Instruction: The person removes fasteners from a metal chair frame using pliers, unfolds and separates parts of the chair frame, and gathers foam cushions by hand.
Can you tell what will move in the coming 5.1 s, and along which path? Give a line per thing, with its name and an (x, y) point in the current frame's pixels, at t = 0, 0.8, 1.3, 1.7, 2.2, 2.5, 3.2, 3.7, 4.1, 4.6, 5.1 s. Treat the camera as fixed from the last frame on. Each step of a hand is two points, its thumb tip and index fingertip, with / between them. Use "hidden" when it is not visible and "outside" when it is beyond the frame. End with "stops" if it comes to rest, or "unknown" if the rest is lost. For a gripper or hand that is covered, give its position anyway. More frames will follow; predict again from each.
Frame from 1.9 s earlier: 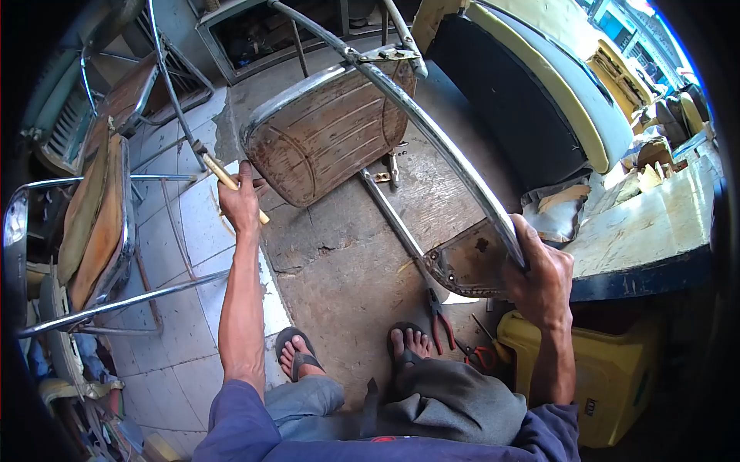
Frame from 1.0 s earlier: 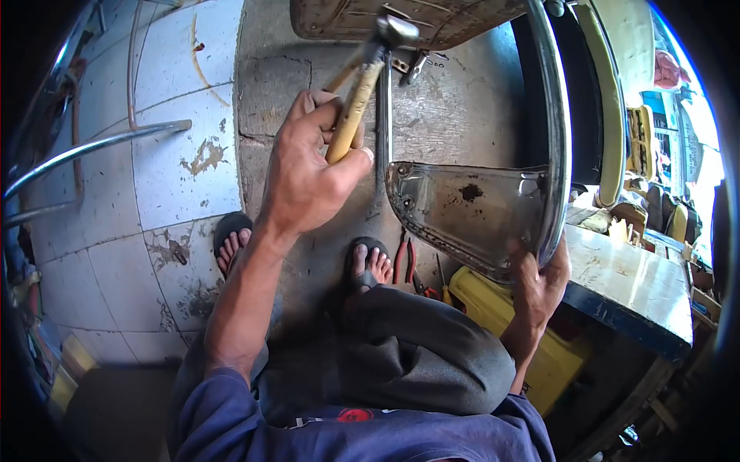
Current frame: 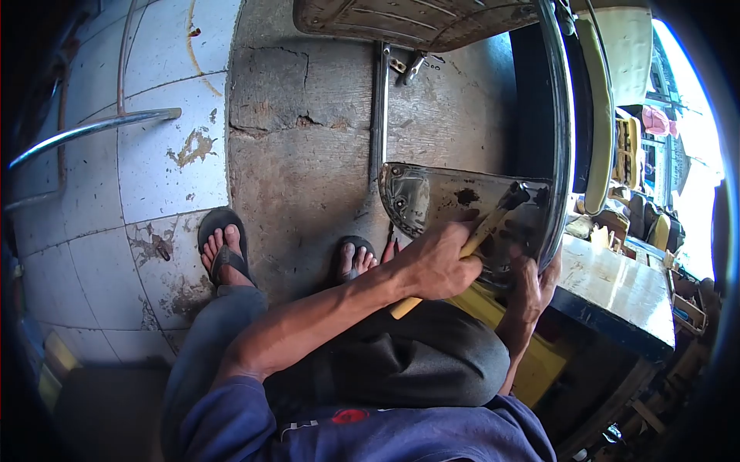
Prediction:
chrome metal folding chair: (465, 104) (466, 99) (467, 101) (466, 99) (492, 75) (556, 81) (536, 75) (527, 62) (494, 52) (404, 54) (405, 53)
yellow-handled pincer pliers: (476, 237) (495, 180) (492, 174) (493, 174) (475, 183) (406, 168) hidden hidden (421, 154) (418, 142) (426, 192)
left hand: (477, 259)/(480, 243) (472, 215)/(477, 194) (484, 185)/(488, 175) (473, 184)/(492, 171) (451, 200)/(497, 163) (384, 183)/(443, 151) (407, 180)/(418, 154) (367, 162)/(402, 139) (403, 173)/(452, 131) (398, 162)/(429, 94) (411, 223)/(438, 175)
right hand: (518, 252)/(535, 213) (524, 254)/(530, 228) (523, 254)/(530, 225) (521, 258)/(531, 226) (507, 261)/(541, 195) (481, 269)/(547, 183) (456, 287)/(513, 210) (435, 292)/(504, 208) (471, 267)/(528, 175) (457, 275)/(505, 188) (459, 272)/(502, 193)

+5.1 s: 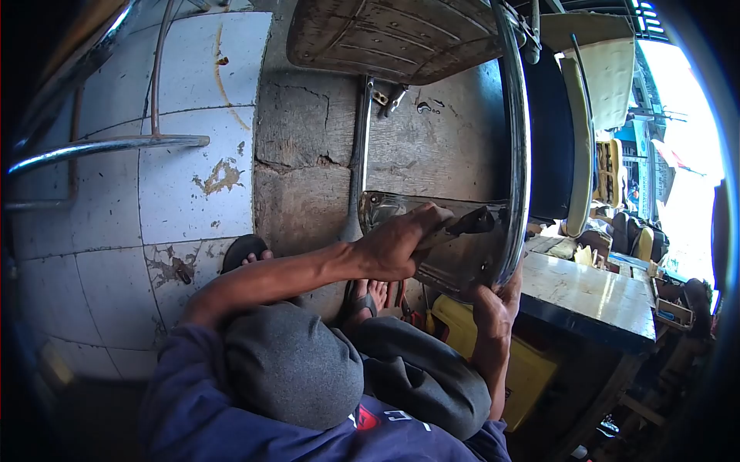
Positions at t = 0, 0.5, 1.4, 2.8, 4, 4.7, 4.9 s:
chrome metal folding chair: (434, 121) (438, 121) (501, 125) (399, 69) (481, 100) (455, 131) (456, 136)
yellow-handled pincer pliers: (445, 231) (460, 233) (422, 221) (345, 194) (448, 200) (434, 230) (452, 217)
left hand: (433, 254)/(455, 218) (465, 249)/(479, 222) (441, 243)/(444, 209) (369, 213)/(358, 185) (473, 213)/(467, 188) (434, 247)/(436, 216) (440, 234)/(458, 194)
right hand: (473, 288)/(500, 230) (467, 282)/(503, 224) (496, 297)/(499, 221) (440, 170)/(444, 153) (481, 270)/(521, 214) (491, 275)/(496, 248) (496, 274)/(524, 231)

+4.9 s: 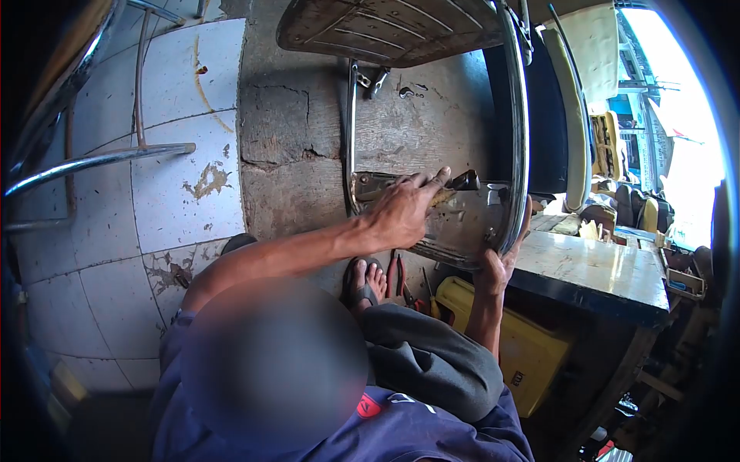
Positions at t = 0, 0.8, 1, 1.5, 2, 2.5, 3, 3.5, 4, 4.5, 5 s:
chrome metal folding chair: (428, 110) (425, 105) (424, 105) (425, 106) (426, 107) (425, 106) (424, 107) (422, 99) (439, 86) (446, 85) (444, 50)
yellow-handled pincer pliers: (437, 194) (445, 176) (451, 194) (452, 225) (451, 227) (452, 231) (455, 235) (452, 233) (410, 223) (388, 213) (388, 211)
left hand: (426, 213)/(441, 170) (439, 186)/(474, 156) (437, 210)/(462, 169) (455, 239)/(457, 210) (466, 237)/(463, 227) (469, 240)/(465, 221) (474, 236)/(464, 223) (467, 245)/(454, 233) (421, 240)/(435, 214) (396, 232)/(412, 202) (402, 233)/(413, 204)
right hand: (486, 248)/(514, 200) (480, 249)/(489, 215) (478, 248)/(488, 217) (476, 248)/(484, 221) (476, 247)/(483, 221) (477, 249)/(485, 217) (476, 248)/(484, 218) (474, 248)/(486, 215) (452, 242)/(489, 180) (441, 237)/(447, 231) (406, 272)/(419, 261)

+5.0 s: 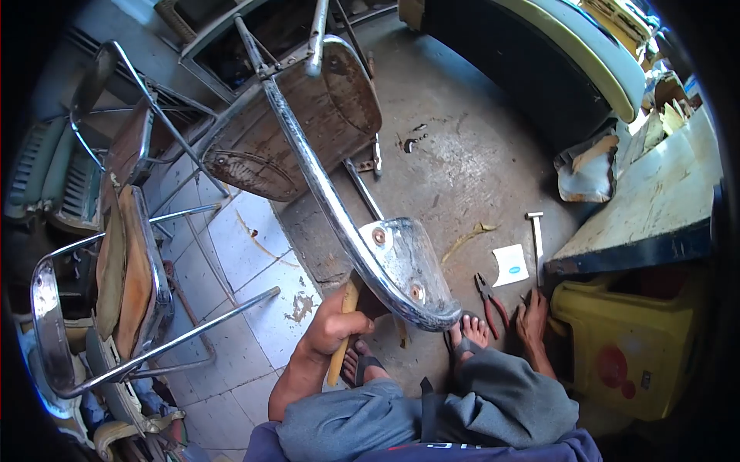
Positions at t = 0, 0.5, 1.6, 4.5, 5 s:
chrome metal folding chair: (306, 162) (297, 174) (294, 184) hidden (395, 133)
yellow-handled pincer pliers: (348, 312) (343, 318) (353, 304) hidden (446, 147)
right hand: (504, 306)/(514, 288) (453, 325)/(469, 314) (437, 322)/(411, 257) unknown

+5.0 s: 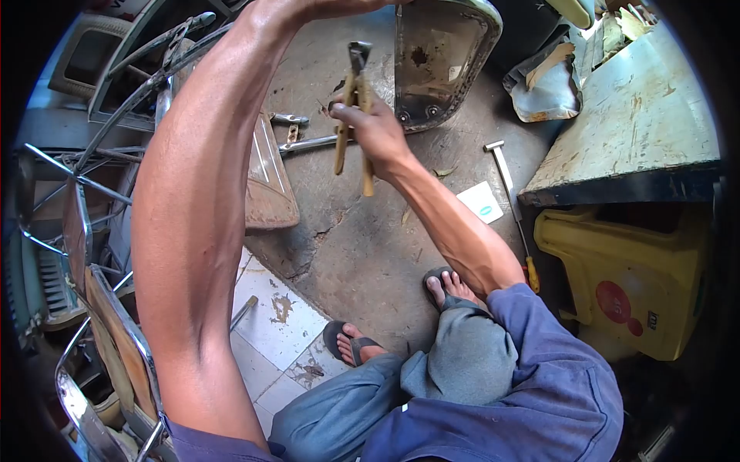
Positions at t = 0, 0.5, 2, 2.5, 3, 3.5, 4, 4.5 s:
chrome metal folding chair: (277, 127) (281, 123) (288, 118) (283, 126) (277, 129) (271, 124) (261, 123) (275, 139)
yellow-handled pincer pliers: (356, 110) (433, 70) (338, 49) (427, 88) (421, 75) (413, 81) (509, 47) (487, 157)
left hand: outside outside outside outside outside outside outside (434, 62)/(382, 69)
right hand: (339, 105)/(341, 104) (437, 65)/(408, 50) (332, 30)/(330, 34) (410, 73)/(409, 60) (414, 74)/(434, 48) (396, 80)/(393, 70) (500, 46)/(493, 25) (467, 143)/(470, 132)

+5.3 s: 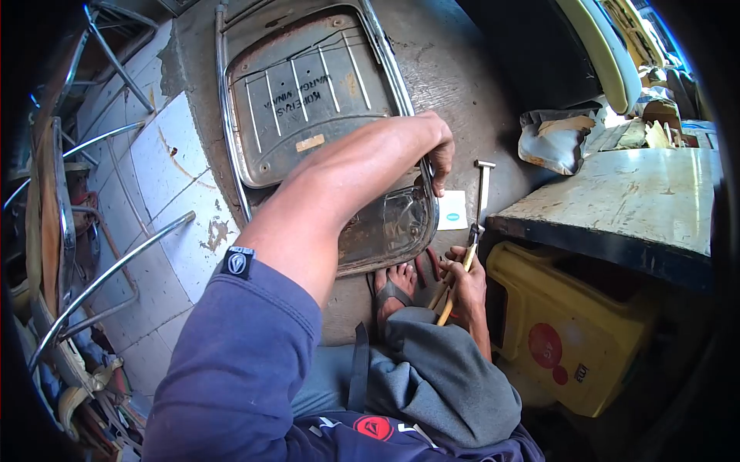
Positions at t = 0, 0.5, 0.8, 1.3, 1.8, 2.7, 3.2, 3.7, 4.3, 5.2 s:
chrome metal folding chair: (312, 127) (311, 133) (308, 135) (310, 141) (306, 137) (304, 139) (308, 140) (305, 137) (305, 134) (300, 131)
yellow-handled pincer pliers: (459, 271) (456, 262) (440, 256) (434, 252) (412, 232) (415, 245) (383, 242) (379, 231) (385, 238) (365, 229)
left hand: (440, 201)/(423, 187) (399, 174)/(401, 164) (403, 173)/(398, 182) (420, 168)/(409, 187) (414, 165)/(414, 187) (412, 167)/(410, 189) (414, 176)/(408, 190) (412, 170)/(401, 196) (410, 174)/(403, 192) (408, 170)/(407, 196)
right hand: (451, 261)/(454, 249) (448, 264)/(444, 250) (433, 264)/(426, 249) (422, 256)/(417, 243) (415, 215)/(398, 216) (400, 245)/(404, 238) (386, 251)/(372, 231) (387, 223)/(380, 205) (394, 212)/(384, 212) (363, 205)/(361, 210)

